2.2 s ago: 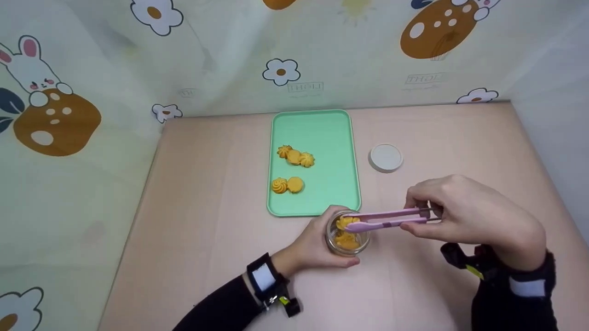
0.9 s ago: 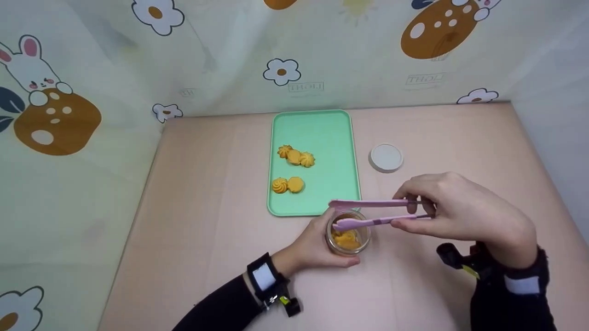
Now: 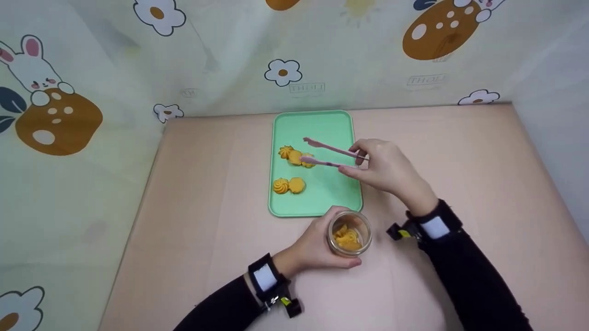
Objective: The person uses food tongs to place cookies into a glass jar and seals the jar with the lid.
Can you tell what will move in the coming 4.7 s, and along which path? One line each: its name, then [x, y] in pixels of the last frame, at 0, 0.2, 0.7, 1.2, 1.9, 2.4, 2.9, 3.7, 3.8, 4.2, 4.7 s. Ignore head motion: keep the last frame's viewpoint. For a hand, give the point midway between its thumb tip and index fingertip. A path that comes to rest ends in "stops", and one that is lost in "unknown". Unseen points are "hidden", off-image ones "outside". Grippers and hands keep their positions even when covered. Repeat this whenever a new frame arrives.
pink food tongs: [336, 157] [329, 159] [325, 163] [324, 164] [335, 157] [336, 158] [338, 157] [364, 141] [368, 141] [380, 180] [394, 216]
golden swirl cookie: [308, 161] [308, 161] [308, 161] [308, 161] [314, 151] [316, 152] [317, 151] [331, 131] [334, 131] [336, 179] [348, 217]
right hand: [342, 165] [337, 167] [333, 173] [334, 172] [345, 167] [347, 168] [349, 168] [375, 155] [380, 155] [401, 187] [411, 226]

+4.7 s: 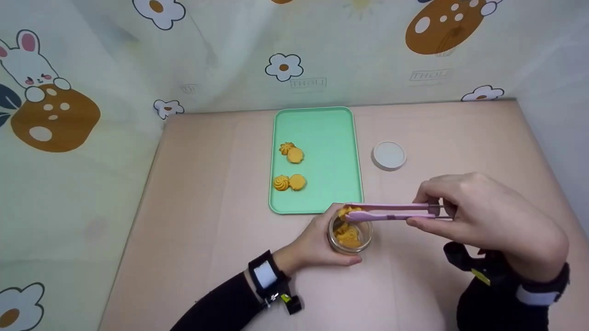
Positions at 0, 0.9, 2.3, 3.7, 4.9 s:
pink food tongs: [396, 212] [390, 216] [382, 160] [318, 156] [328, 154]
golden swirl cookie: [349, 213] [354, 227] stops
right hand: [414, 223] [407, 225] [391, 172] [324, 166] [335, 164]

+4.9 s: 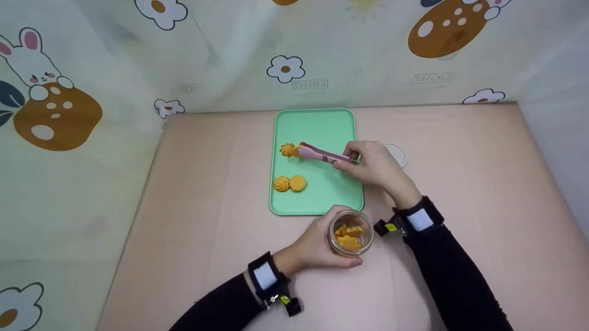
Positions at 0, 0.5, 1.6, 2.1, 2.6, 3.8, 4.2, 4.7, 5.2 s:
pink food tongs: [329, 156] [346, 148] [392, 212] [391, 222] [384, 219] [394, 197] [369, 158] [322, 145] [307, 146]
golden flat round cookie: [301, 152] [309, 140] [348, 218] [348, 225] [339, 228] [339, 228] [339, 228] hidden hidden
right hand: [336, 167] [356, 160] [411, 219] [409, 229] [400, 225] [410, 208] [377, 168] [329, 153] [314, 153]

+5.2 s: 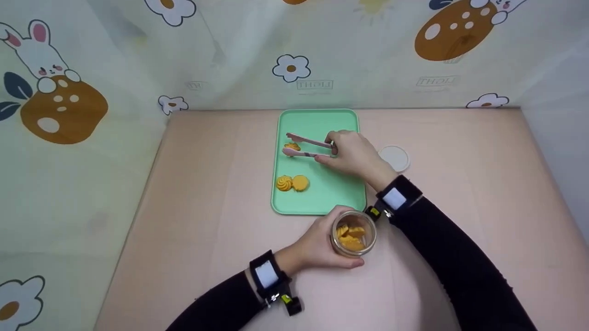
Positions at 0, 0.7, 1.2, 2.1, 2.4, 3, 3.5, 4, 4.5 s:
pink food tongs: [311, 148] [313, 152] [338, 157] [352, 166] [351, 166] [356, 166] [365, 159] [368, 178] [360, 189]
golden star-shaped cookie: [291, 149] [297, 151] [322, 159] [331, 163] [331, 162] [332, 164] [340, 167] [337, 192] [335, 191]
right hand: [318, 155] [320, 159] [346, 165] [360, 176] [360, 177] [366, 176] [374, 171] [378, 187] [373, 197]

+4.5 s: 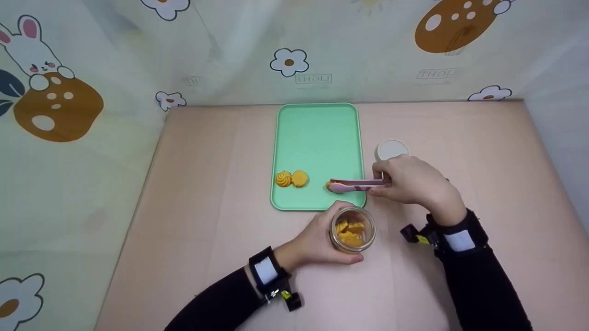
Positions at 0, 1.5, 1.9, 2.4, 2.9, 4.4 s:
pink food tongs: [359, 185] [401, 192] [398, 217] [399, 227] [393, 216] [325, 175]
golden star-shaped cookie: [334, 187] [353, 188] [357, 218] [354, 230] [354, 230] hidden
right hand: [372, 192] [417, 204] [418, 227] [416, 236] [409, 228] [333, 183]

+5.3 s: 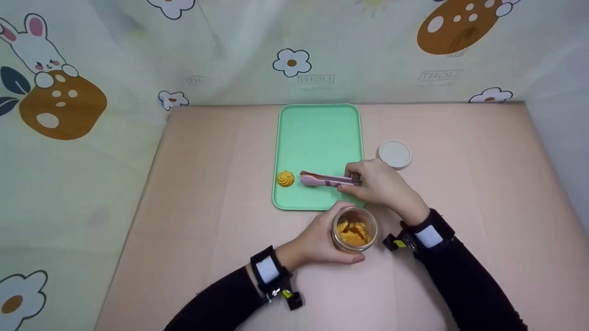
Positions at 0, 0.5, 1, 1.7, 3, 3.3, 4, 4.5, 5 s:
pink food tongs: [331, 180] [336, 176] [363, 156] [394, 202] [392, 214] [389, 212] [348, 163] [312, 170] [305, 175]
golden flat round cookie: [308, 179] [314, 174] [333, 151] [359, 201] [354, 219] stops
right hand: [340, 189] [345, 184] [375, 168] [417, 215] [409, 224] [409, 222] [358, 174] [323, 173] [314, 177]

